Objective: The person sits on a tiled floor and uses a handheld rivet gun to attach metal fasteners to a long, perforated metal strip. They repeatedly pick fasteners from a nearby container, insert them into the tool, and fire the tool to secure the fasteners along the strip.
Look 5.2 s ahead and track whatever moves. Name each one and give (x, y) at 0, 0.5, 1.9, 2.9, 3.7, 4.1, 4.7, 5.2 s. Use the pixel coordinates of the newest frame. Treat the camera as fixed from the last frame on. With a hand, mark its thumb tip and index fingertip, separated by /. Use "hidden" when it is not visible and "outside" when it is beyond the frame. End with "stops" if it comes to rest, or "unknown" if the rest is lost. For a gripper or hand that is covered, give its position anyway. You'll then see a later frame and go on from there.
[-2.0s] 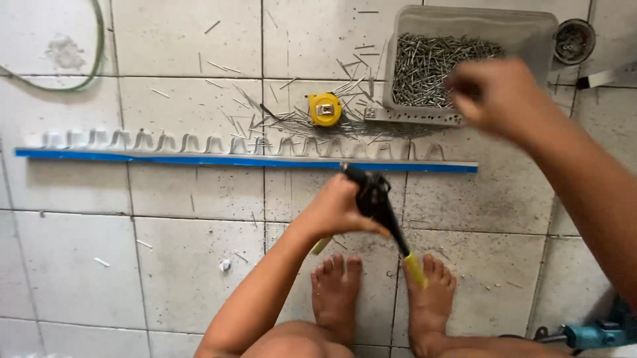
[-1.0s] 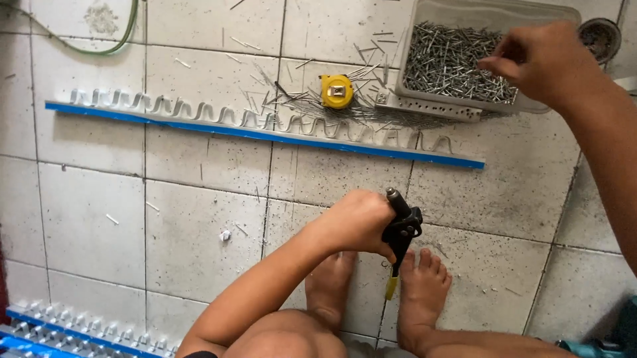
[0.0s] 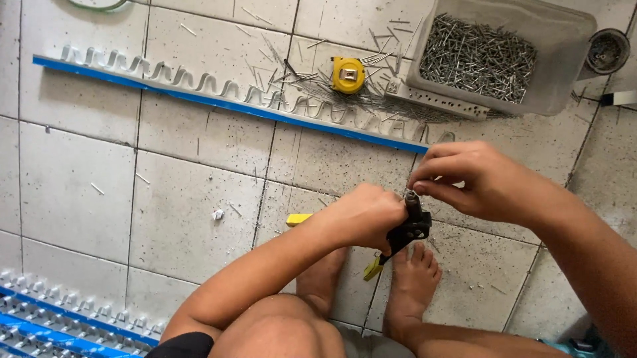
black rivet gun with yellow grips: (406, 231) (401, 233) (457, 194) (434, 179) (436, 176) (443, 187) stops
long wavy metal strip with blue edge: (253, 105) (253, 105) (253, 105) (265, 121) (272, 125) (270, 120) (288, 128) (292, 127)
left hand: (379, 248)/(384, 226) (375, 246)/(380, 228) (380, 153)/(370, 110) (372, 145)/(369, 129) (391, 160)/(384, 137) (429, 138)/(448, 168) (418, 140)/(447, 172) (423, 140)/(449, 172)
right hand: (420, 192)/(416, 189) (411, 194)/(417, 194) (427, 245)/(436, 236) (437, 205)/(438, 220) (431, 211)/(448, 223) (446, 242)/(456, 229) (427, 240)/(445, 239) (424, 238)/(441, 230)

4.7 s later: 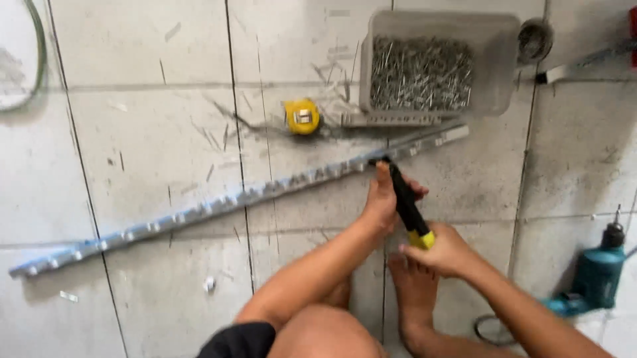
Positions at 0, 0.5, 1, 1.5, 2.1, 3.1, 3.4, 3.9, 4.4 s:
black rivet gun with yellow grips: (406, 204) (408, 203) (424, 203) (361, 233) (395, 234) (389, 193) (391, 196) (388, 196) (391, 192)
long wavy metal strip with blue edge: (244, 198) (248, 195) (258, 208) (258, 208) (258, 208) (258, 208) (195, 213) stops
left hand: (374, 160)/(407, 183) (379, 160)/(409, 183) (432, 210)/(423, 195) (369, 263)/(353, 230) (379, 260)/(376, 232) (338, 191)/(319, 167) (325, 168)/(318, 165) (315, 165)/(314, 168) (318, 161)/(316, 169)
right hand: (405, 251)/(421, 242) (402, 250)/(415, 236) (453, 268)/(460, 268) (400, 95)/(392, 83) (399, 202)/(388, 182) (394, 248)/(398, 237) (401, 238)/(398, 228) (404, 227)/(395, 228) (406, 222)/(402, 234)

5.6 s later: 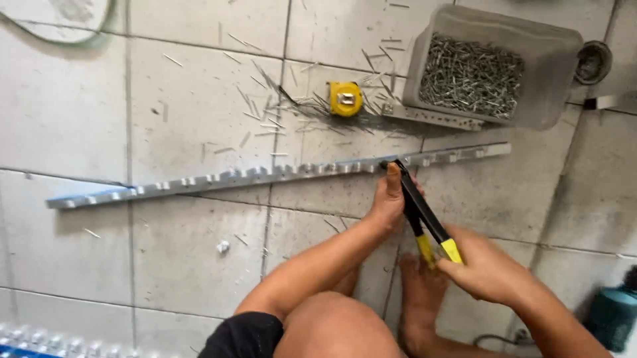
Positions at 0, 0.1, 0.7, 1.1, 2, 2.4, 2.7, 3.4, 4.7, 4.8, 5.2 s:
black rivet gun with yellow grips: (419, 209) (420, 214) (425, 206) (437, 212) (375, 245) (381, 247) (379, 247) (388, 241) (433, 209) (431, 207) (431, 213)
long wavy metal strip with blue edge: (282, 173) (286, 179) (297, 165) (299, 179) (334, 135) (341, 136) (341, 136) (341, 136) (298, 133) (298, 134) (296, 128)
small silver rivet: hidden hidden hidden hidden hidden hidden (430, 71) (396, 204) hidden hidden hidden
left hand: (389, 172)/(412, 187) (391, 172)/(415, 189) (412, 164)/(429, 186) (449, 199)/(444, 199) (378, 282)/(354, 246) (379, 279)/(370, 251) (378, 275)/(373, 248) (372, 265)/(369, 238) (419, 175)/(440, 194) (424, 170)/(440, 193) (416, 170)/(442, 200)
right hand: (435, 267)/(440, 247) (427, 266)/(432, 256) (421, 251)/(428, 252) (443, 278)/(453, 272) (420, 168)/(425, 149) (442, 86)/(441, 77) (433, 75)/(432, 69) (399, 203)/(396, 200) (432, 257)/(447, 258) (427, 250)/(440, 253) (420, 259)/(437, 257)

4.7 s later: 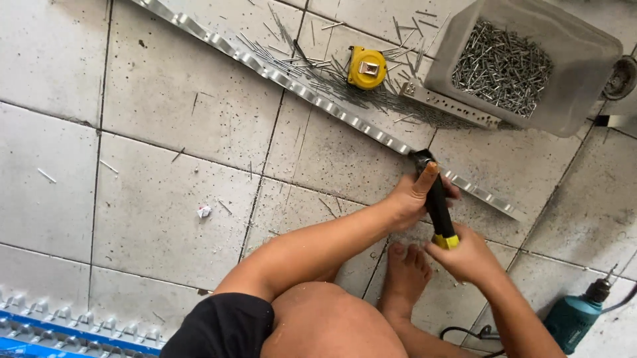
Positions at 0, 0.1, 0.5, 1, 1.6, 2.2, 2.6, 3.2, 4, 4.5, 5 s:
black rivet gun with yellow grips: (436, 201) (433, 198) (432, 205) (434, 196) (434, 192) (432, 180) (398, 205) (423, 225) (435, 235) (433, 186) (422, 184)
long wavy metal strip with blue edge: (314, 99) (311, 100) (311, 93) (336, 99) (327, 97) (403, 114) stops
small silver rivet: hidden hidden hidden hidden hidden hidden hidden (452, 175) (460, 189) (399, 124) hidden
left hand: (431, 165)/(447, 187) (435, 159)/(445, 186) (427, 158)/(446, 192) (415, 156)/(437, 187) (429, 152)/(447, 184) (437, 203)/(432, 165) (401, 236)/(397, 201) (404, 246)/(401, 211) (406, 248)/(413, 223) (456, 176)/(439, 177) (370, 162)/(369, 131)
right hand: (426, 249)/(440, 250) (421, 241)/(432, 245) (413, 249)/(429, 248) (416, 244)/(428, 237) (414, 232)/(425, 234) (510, 146)/(511, 143) (506, 101)/(506, 99) (468, 173)/(467, 147) (460, 203)/(453, 165) (412, 259)/(408, 215) (418, 225)/(422, 225)

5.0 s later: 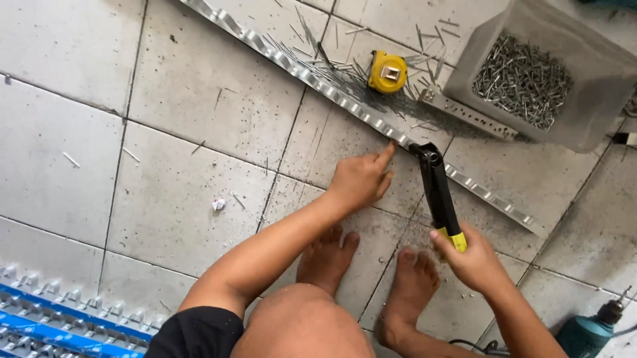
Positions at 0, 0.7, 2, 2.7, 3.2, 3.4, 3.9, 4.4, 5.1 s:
black rivet gun with yellow grips: (438, 195) (446, 198) (445, 190) (409, 208) (432, 224) (435, 226) (452, 184) (426, 177) (448, 182)
long wavy metal strip with blue edge: (338, 98) (346, 82) (389, 104) (522, 122) stops
small silver rivet: hidden hidden hidden hidden (484, 149) (472, 192) hidden hidden hidden
left hand: (388, 170)/(390, 140) (439, 152)/(449, 174) (439, 147)/(458, 179) (410, 234)/(408, 206) (408, 242)/(416, 207) (407, 239)/(419, 212) (481, 206)/(470, 175) (385, 153)/(377, 130) (445, 170)/(433, 164)
right hand: (432, 236)/(436, 235) (460, 254)/(459, 234) (428, 233)/(441, 238) (511, 84)/(517, 82) (507, 130)/(501, 124) (480, 188)/(467, 177) (459, 267)/(432, 196) (416, 235)/(420, 222) (438, 237)/(449, 231)

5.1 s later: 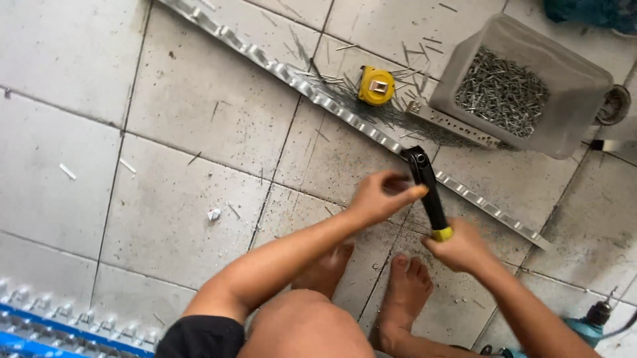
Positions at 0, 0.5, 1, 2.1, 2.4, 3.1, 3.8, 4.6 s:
black rivet gun with yellow grips: (429, 193) (430, 207) (430, 202) (440, 203) (407, 234) (393, 247) (396, 245) (412, 245)
long wavy metal strip with blue edge: (336, 109) (351, 124) (362, 129) (340, 149) (351, 157) (375, 140) stops
small silver rivet: hidden hidden hidden hidden hidden hidden (444, 146) (433, 209)
left hand: (421, 181)/(411, 176) (419, 157)/(436, 186) (419, 166)/(435, 191) (443, 230)/(437, 206) (400, 268)/(398, 233) (383, 277)/(381, 247) (377, 267)/(377, 237) (389, 255)/(391, 238)
right hand: (422, 247)/(432, 240) (417, 249)/(429, 248) (422, 254)/(430, 249) (476, 282)/(482, 294) (426, 218)/(440, 182) (472, 95)/(475, 89) (465, 128)/(463, 124) (442, 205)/(435, 197)

